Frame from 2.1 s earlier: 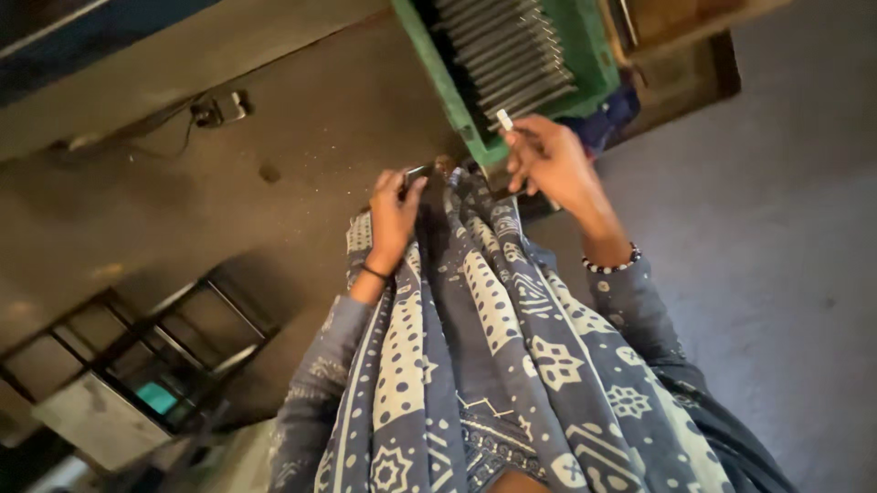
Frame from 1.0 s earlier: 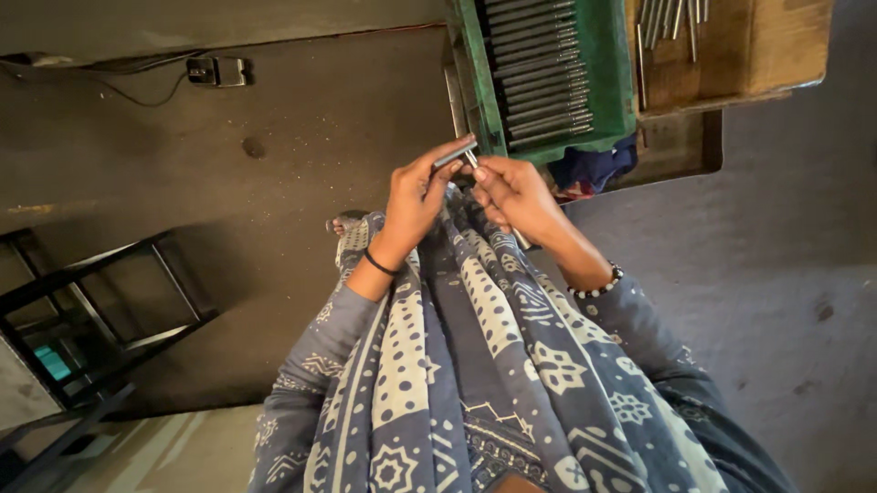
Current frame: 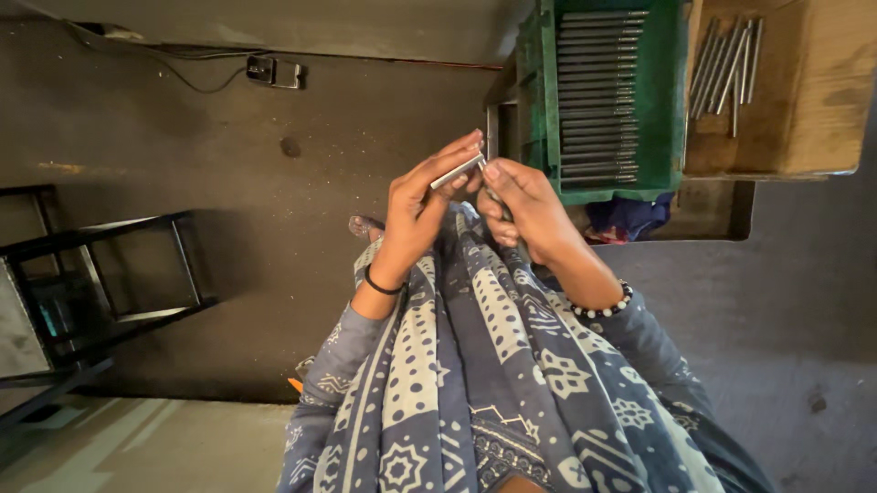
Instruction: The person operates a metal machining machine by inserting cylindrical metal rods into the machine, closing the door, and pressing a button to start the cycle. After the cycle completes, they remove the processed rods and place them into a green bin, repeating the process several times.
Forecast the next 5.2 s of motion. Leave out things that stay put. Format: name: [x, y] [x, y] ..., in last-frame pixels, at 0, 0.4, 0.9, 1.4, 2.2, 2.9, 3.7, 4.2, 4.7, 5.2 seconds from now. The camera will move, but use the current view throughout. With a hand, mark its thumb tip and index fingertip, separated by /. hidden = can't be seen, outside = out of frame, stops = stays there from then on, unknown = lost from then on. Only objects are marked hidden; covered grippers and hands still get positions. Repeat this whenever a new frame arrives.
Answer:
steel rod with stepped tip: [496, 192] [496, 204] [703, 191] [613, 192] [178, 259] outside outside outside outside outside
flat steel gauge block: [456, 171] [466, 182] [494, 212] [524, 205] hidden hidden hidden hidden hidden hidden
left hand: [461, 177]/[475, 150] [456, 190]/[483, 159] [500, 216]/[498, 211] [548, 208]/[549, 193] [198, 334]/[191, 326] outside outside outside outside outside
right hand: [493, 165]/[477, 189] [490, 180]/[474, 204] [735, 176]/[730, 175] [622, 201]/[611, 180] [171, 246]/[172, 246] outside outside outside outside outside

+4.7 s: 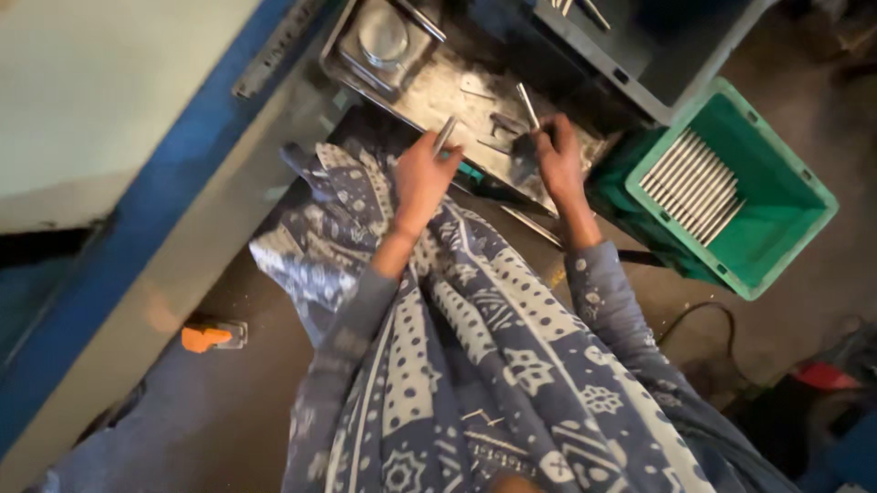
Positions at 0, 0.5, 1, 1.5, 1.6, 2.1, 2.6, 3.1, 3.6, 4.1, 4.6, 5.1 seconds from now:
steel rod with stepped tip: [441, 141] [418, 129] [445, 143] [462, 147] [466, 144] [468, 105] [430, 102] [420, 147] [430, 151] [384, 132] [372, 159] [343, 174]
machined steel rod: [530, 112] [526, 138] [504, 131] [508, 141] [511, 138] [560, 129] [540, 140] [484, 132] [523, 135] [730, 210] [697, 214] hidden
narrow notched snap gauge: [504, 129] [448, 133] [483, 129] [507, 144] [506, 134] [490, 125] stops
square notched snap gauge: [477, 85] [477, 85] [477, 85] [477, 85] [477, 85] [477, 85] [458, 114] [452, 129] [464, 126] [459, 107] stops
left hand: [467, 139]/[450, 140] [443, 132]/[411, 122] [469, 126]/[467, 123] [488, 128]/[490, 124] [488, 126]/[490, 120] [488, 97]/[470, 90] [452, 103]/[418, 92] [447, 121]/[440, 117] [453, 126]/[449, 118] [401, 130]/[392, 120] [382, 144]/[380, 136] [344, 173]/[347, 156]
right hand: [534, 125]/[535, 122] [519, 147]/[518, 156] [505, 148]/[499, 142] [510, 153]/[508, 162] [507, 156]/[511, 165] [548, 132]/[543, 155] [531, 146]/[538, 167] [490, 144]/[486, 148] [516, 148]/[511, 161] [725, 199]/[727, 201] [684, 212]/[700, 205] [757, 107]/[772, 92]

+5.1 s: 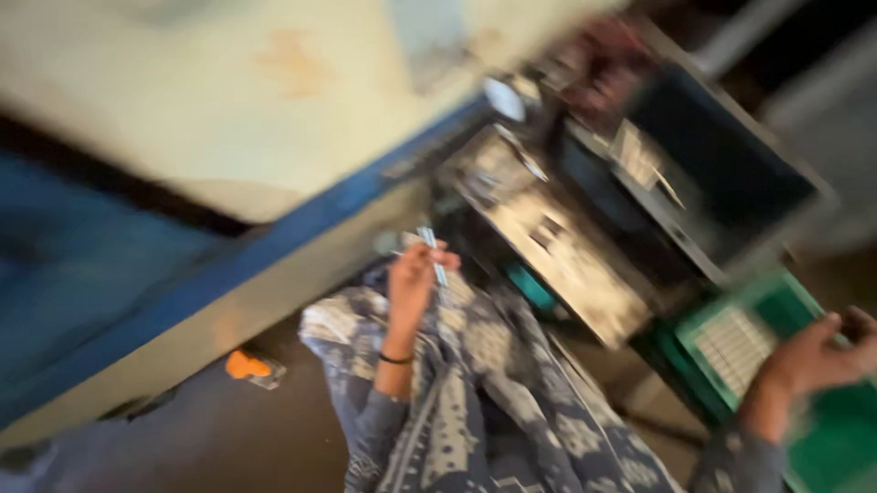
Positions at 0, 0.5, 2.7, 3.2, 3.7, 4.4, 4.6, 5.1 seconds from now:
steel rod with stepped tip: [433, 256] [277, 260] outside outside outside outside stops
left hand: [435, 254]/[441, 244] [271, 285]/[248, 265] unknown
right hand: [838, 315]/[854, 305] [282, 263]/[281, 259] outside outside outside outside outside outside

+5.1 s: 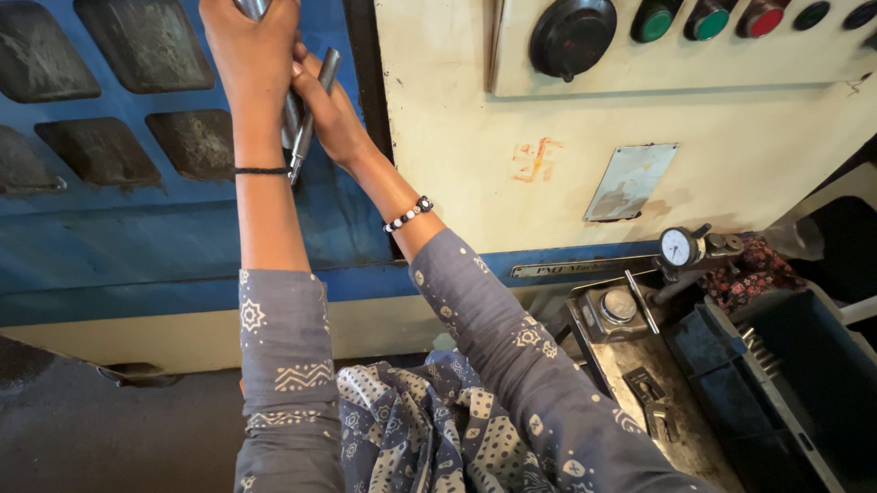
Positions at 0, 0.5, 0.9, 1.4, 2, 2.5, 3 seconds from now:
right hand: [292, 63]/[263, 38] [290, 61]/[264, 49] [295, 68]/[268, 55] [294, 67]/[267, 53] [293, 62]/[268, 57] [296, 67]/[270, 56] [293, 65]/[273, 63]

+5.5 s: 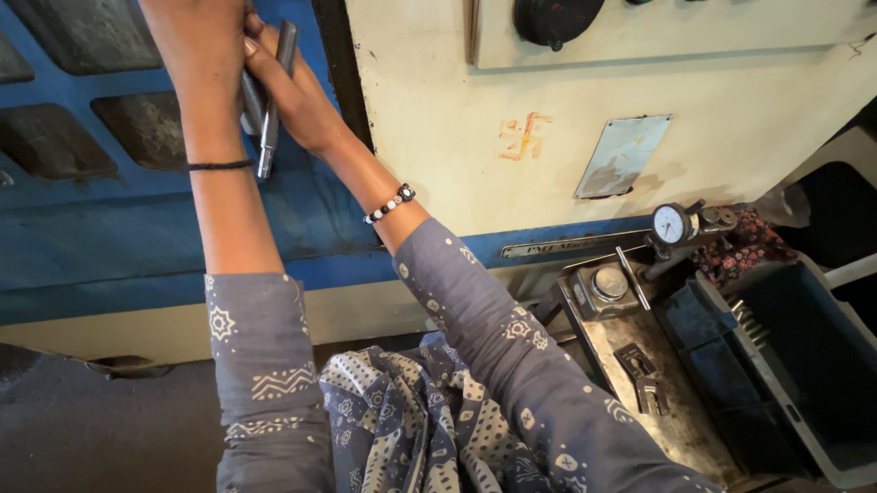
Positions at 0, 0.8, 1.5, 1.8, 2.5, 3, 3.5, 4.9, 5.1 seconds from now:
right hand: [247, 43]/[224, 29] [252, 46]/[229, 35] [256, 46]/[234, 38] [254, 47]/[233, 42] [252, 45]/[231, 36] [251, 51]/[228, 34] [250, 50]/[230, 40] stops

